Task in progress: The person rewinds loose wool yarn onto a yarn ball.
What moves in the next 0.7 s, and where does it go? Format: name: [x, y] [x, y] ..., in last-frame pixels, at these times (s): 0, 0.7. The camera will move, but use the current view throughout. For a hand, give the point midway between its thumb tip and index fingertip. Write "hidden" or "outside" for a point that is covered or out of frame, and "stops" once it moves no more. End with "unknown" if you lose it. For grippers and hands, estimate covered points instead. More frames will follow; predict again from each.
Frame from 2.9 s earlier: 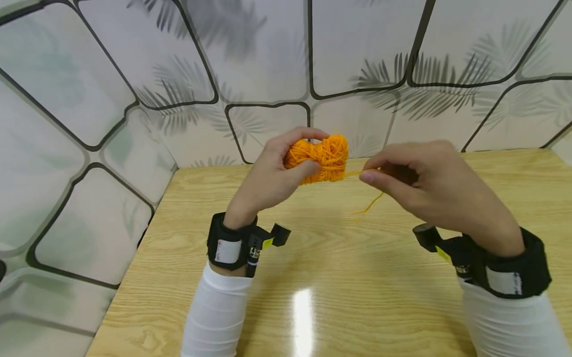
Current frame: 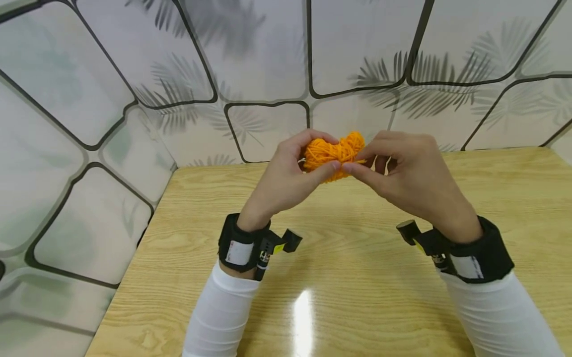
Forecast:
orange yarn ball: [334, 156] [325, 179]
left hand: [336, 155] [327, 174]
right hand: [351, 171] [333, 170]

